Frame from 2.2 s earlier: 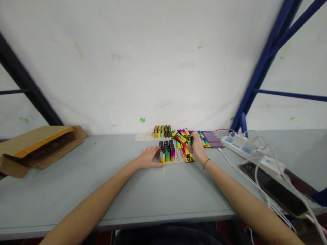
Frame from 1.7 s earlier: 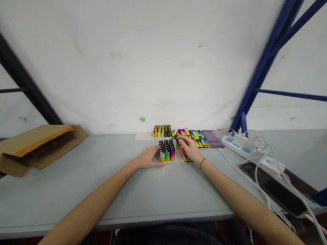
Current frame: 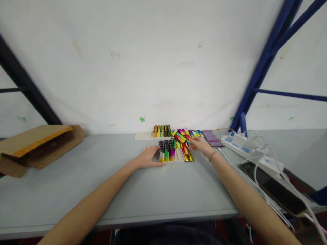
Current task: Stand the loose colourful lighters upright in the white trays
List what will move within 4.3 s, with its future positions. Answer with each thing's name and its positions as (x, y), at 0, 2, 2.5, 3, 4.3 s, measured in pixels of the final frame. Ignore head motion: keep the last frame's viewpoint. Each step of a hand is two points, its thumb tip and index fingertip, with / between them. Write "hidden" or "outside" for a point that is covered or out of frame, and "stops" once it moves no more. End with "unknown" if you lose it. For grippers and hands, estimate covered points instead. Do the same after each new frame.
red and yellow lighter: hidden (194, 141) (194, 141) hidden (176, 146)

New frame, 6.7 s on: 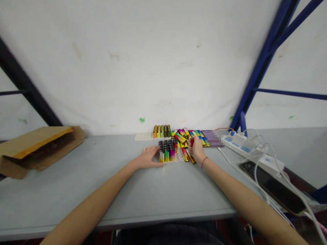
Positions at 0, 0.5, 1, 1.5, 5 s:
red and yellow lighter: (192, 143) (193, 142) (188, 140) (177, 148) (176, 148)
red and yellow lighter: (191, 157) (191, 157) (191, 157) (191, 157) (192, 142)
right hand: (194, 133)/(189, 145) (194, 135)/(192, 143) (184, 137)/(182, 137) (176, 149)/(175, 145) (190, 133)/(188, 138)

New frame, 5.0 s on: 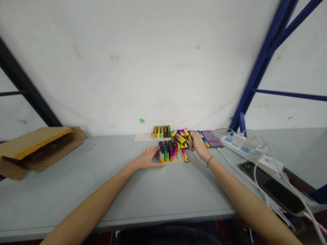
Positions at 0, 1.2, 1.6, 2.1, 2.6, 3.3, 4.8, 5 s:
red and yellow lighter: (192, 143) (177, 152) stops
red and yellow lighter: (185, 156) (185, 156) (185, 156) (189, 151) (188, 148) (189, 143) stops
right hand: (190, 133)/(188, 139) (177, 151)/(176, 148) (183, 146)/(183, 149) (189, 155)/(189, 153) (182, 138)/(184, 145) (190, 133)/(188, 145) stops

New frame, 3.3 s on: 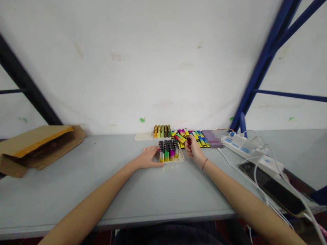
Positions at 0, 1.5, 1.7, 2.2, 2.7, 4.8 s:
red and yellow lighter: (189, 143) (190, 145) (190, 144) (180, 150) (177, 155) (177, 155)
right hand: (190, 133)/(188, 145) (190, 135)/(188, 146) (190, 134)/(189, 145) (180, 146)/(180, 145) (182, 145)/(182, 145) (196, 133)/(193, 142)

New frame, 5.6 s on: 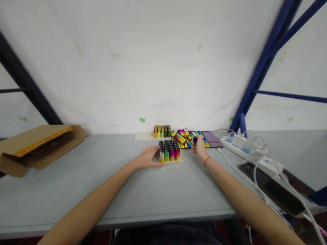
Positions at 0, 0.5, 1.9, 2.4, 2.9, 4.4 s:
blue and yellow lighter: (206, 142) (206, 142) hidden (211, 151) (207, 151) (193, 144)

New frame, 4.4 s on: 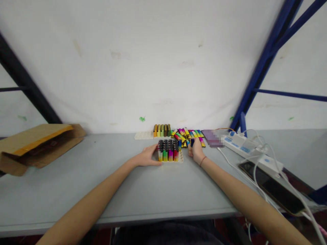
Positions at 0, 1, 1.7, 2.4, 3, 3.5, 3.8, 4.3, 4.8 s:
blue and yellow lighter: (193, 143) hidden (180, 147) stops
magenta and yellow lighter: (202, 142) (202, 142) (202, 142) (202, 142) (202, 141) (206, 147) (193, 142) stops

